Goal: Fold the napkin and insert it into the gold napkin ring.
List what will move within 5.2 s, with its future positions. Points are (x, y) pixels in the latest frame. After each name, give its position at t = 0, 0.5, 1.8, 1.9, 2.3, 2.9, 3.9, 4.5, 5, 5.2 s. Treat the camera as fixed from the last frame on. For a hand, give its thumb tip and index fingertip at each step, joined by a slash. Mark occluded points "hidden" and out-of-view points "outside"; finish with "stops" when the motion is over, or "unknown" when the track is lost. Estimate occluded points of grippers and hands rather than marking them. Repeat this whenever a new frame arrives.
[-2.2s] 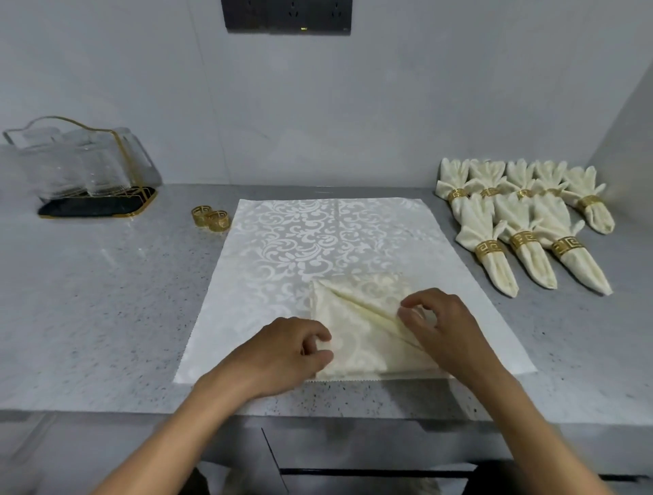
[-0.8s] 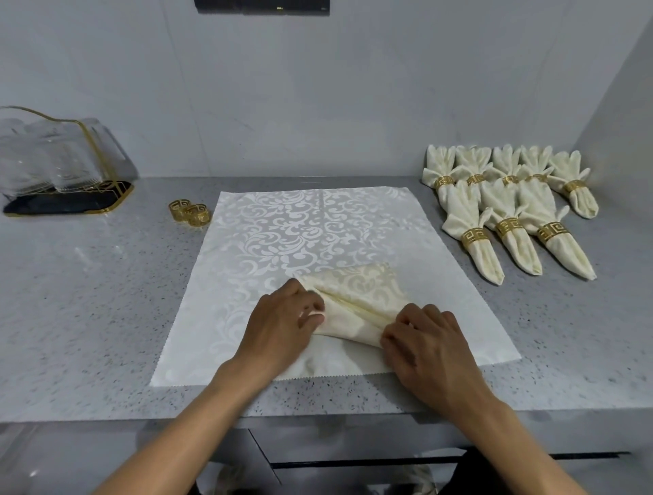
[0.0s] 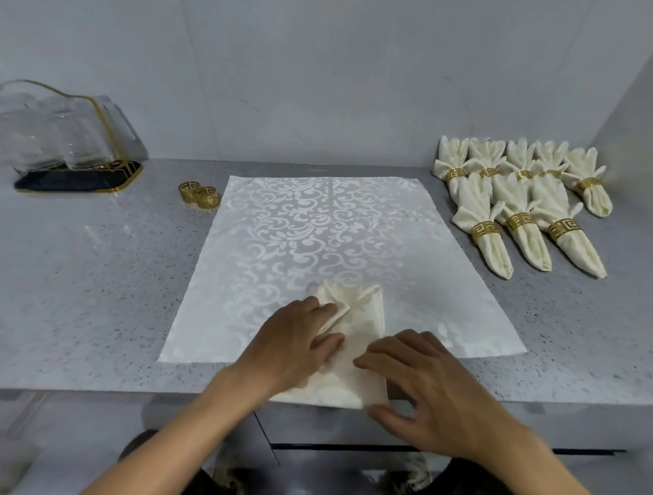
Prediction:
cream patterned cloth napkin: (345, 349) (344, 325) (334, 322) (335, 328) (360, 333) (345, 330) (348, 324) (330, 325) (351, 324) (360, 321)
left hand: (343, 332)/(336, 314) (341, 331)/(336, 332) (323, 315)/(341, 318) (325, 318)/(337, 316) (341, 330)/(349, 317) (326, 326)/(335, 323) (317, 347)/(322, 335) (321, 313)/(320, 313) (345, 325)/(351, 287) (344, 330)/(349, 287)
right hand: (374, 409)/(361, 370) (355, 325)/(368, 337) (281, 417)/(306, 405) (315, 408)/(337, 406) (419, 331)/(417, 333) (371, 343)/(363, 330) (385, 353)/(385, 351) (375, 297)/(367, 275) (368, 328)/(364, 290) (375, 327)/(375, 292)

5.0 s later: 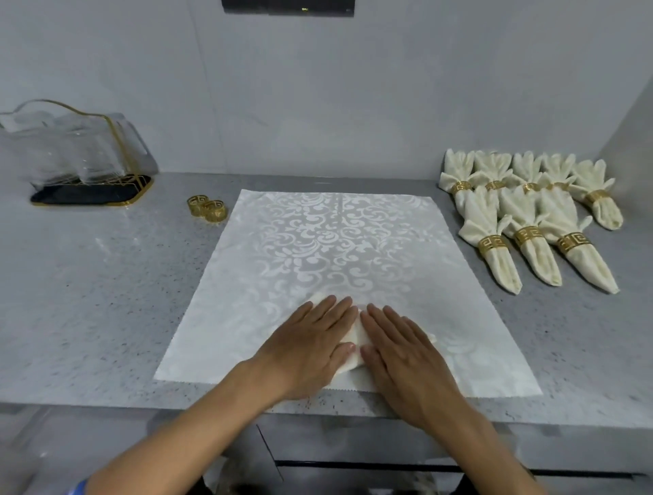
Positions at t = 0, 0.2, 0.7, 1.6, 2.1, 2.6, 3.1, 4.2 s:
cream patterned cloth napkin: (357, 340) (366, 337) (360, 338) (345, 333) (345, 331) (350, 319) (354, 316) (329, 314)
left hand: (351, 341)/(357, 302) (350, 346)/(355, 302) (351, 345)/(349, 297) (333, 363)/(325, 345) (314, 362)/(318, 350) (322, 315)/(309, 312) (323, 309)/(331, 293) (211, 221)/(210, 202)
right hand: (375, 344)/(370, 305) (382, 343)/(382, 307) (385, 353)/(374, 341) (376, 349)/(371, 344) (387, 344)/(375, 341) (388, 322)/(375, 319) (392, 313)/(385, 313) (341, 344)/(338, 324)

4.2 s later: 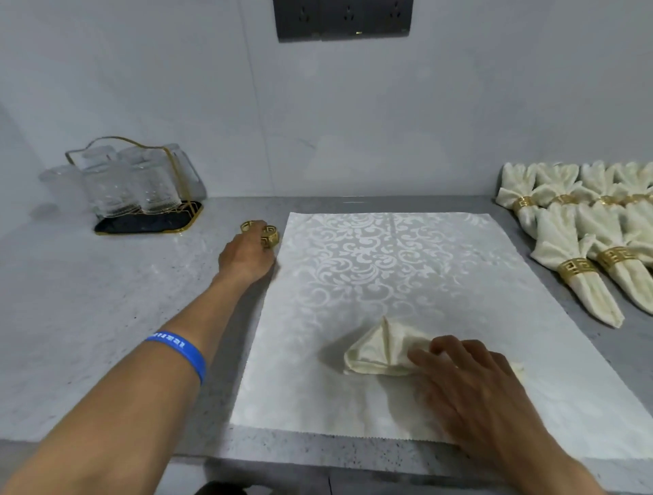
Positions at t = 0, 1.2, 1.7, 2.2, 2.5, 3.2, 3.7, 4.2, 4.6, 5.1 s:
cream patterned cloth napkin: (408, 352) (428, 357) (431, 353) (449, 355) (454, 327) (468, 358) (454, 387) (444, 395) (440, 383) (447, 367)
gold napkin ring: (268, 237) (442, 322) (464, 314) (535, 312) (574, 357) (545, 376) (481, 393) (482, 399) (475, 398) (462, 382)
left hand: (267, 248)/(264, 228) (415, 373)/(436, 301) (397, 360)/(415, 341) (410, 345)/(417, 335) (408, 326)/(419, 323) (420, 350)/(435, 350) (426, 386)/(441, 381) (416, 392)/(421, 390) (472, 411)/(464, 373) (414, 368)/(457, 359)
right hand: (427, 387)/(418, 363) (445, 334)/(441, 339) (462, 325)/(459, 340) (526, 321)/(522, 324) (573, 366)/(562, 362) (538, 403)/(529, 364) (485, 410)/(480, 377) (487, 404)/(481, 388) (480, 396)/(477, 388) (473, 415)/(493, 436)

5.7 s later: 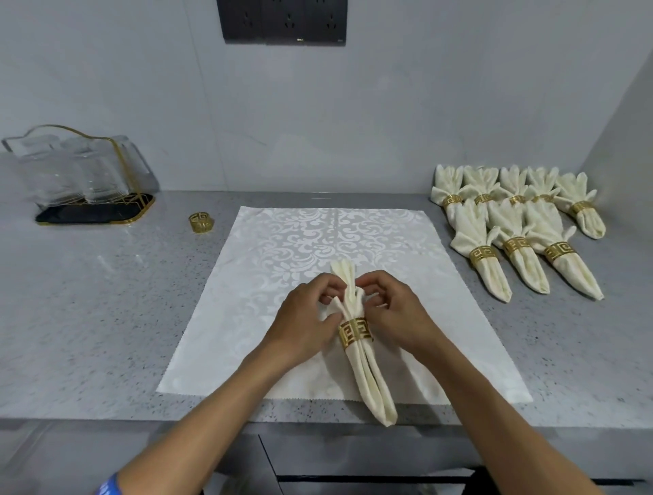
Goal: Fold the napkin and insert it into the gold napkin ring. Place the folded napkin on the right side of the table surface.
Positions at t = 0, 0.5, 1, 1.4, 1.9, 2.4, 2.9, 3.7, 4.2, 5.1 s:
cream patterned cloth napkin: (358, 342) (359, 336) (359, 337) (358, 313) (467, 276) (615, 232) (599, 244) (595, 251) stops
cream patterned cloth napkin: (337, 287) (337, 287) (337, 287) (337, 287) (337, 287) (337, 287) (337, 287) (332, 287) (329, 277) (336, 317)
gold napkin ring: (355, 332) (359, 333) (358, 334) (358, 311) (472, 281) (620, 237) (602, 249) (594, 252) stops
left hand: (340, 314)/(348, 291) (330, 339)/(333, 340) (325, 280)/(333, 279) (342, 340)/(333, 322) (429, 317)/(436, 304) (463, 306)/(460, 301) (461, 305)/(458, 299) (295, 356)/(287, 354) (236, 330)/(253, 322) (210, 335)/(220, 314)
right hand: (369, 310)/(352, 290) (393, 343)/(387, 347) (394, 277)/(388, 274) (367, 310)/(387, 328) (492, 293)/(517, 318) (634, 248)/(640, 263) (613, 253)/(625, 266) (403, 364)/(401, 345) (462, 340)/(445, 329) (473, 337)/(457, 305)

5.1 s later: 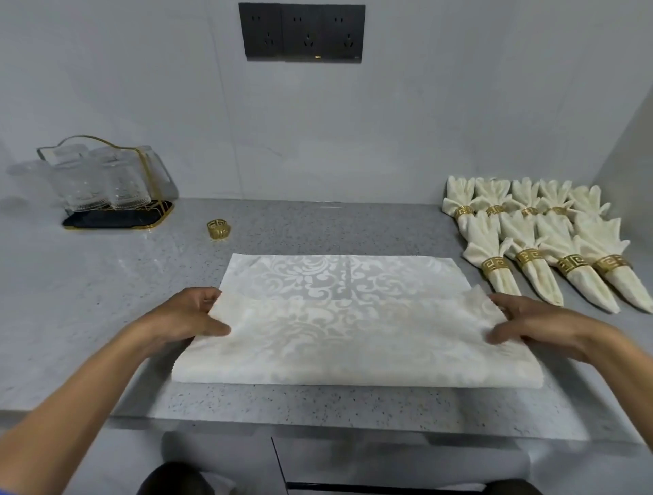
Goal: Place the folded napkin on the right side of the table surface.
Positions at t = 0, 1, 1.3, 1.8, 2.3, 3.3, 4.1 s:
left hand: (228, 338)/(238, 318) (225, 297)/(218, 307) (227, 293)/(226, 298) (228, 286)/(221, 292) (256, 291)/(253, 290) (293, 362)/(287, 322) (240, 347)/(232, 333)
right hand: (486, 347)/(470, 315) (473, 300)/(481, 314) (472, 297)/(481, 311) (469, 288)/(481, 300) (464, 286)/(479, 303) (475, 365)/(484, 332) (347, 354)/(363, 313)

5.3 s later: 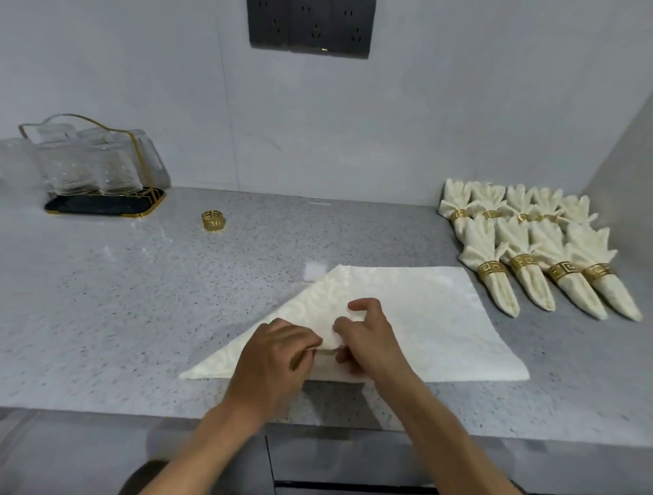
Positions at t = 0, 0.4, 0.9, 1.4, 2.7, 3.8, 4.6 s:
cream patterned cloth napkin: (372, 324) (373, 328) (371, 329) (371, 330) (375, 321) (373, 324) (361, 337)
left hand: (314, 347)/(321, 345) (220, 374)/(225, 357) (200, 373)/(207, 366) (192, 376)/(199, 365) (331, 329)/(314, 288) (342, 338)/(324, 294) (381, 391)/(376, 363)
right hand: (336, 318)/(345, 307) (345, 333)/(335, 334) (343, 358)/(338, 356) (344, 354)/(334, 354) (313, 285)/(327, 270) (454, 290)/(466, 279) (415, 385)/(396, 380)

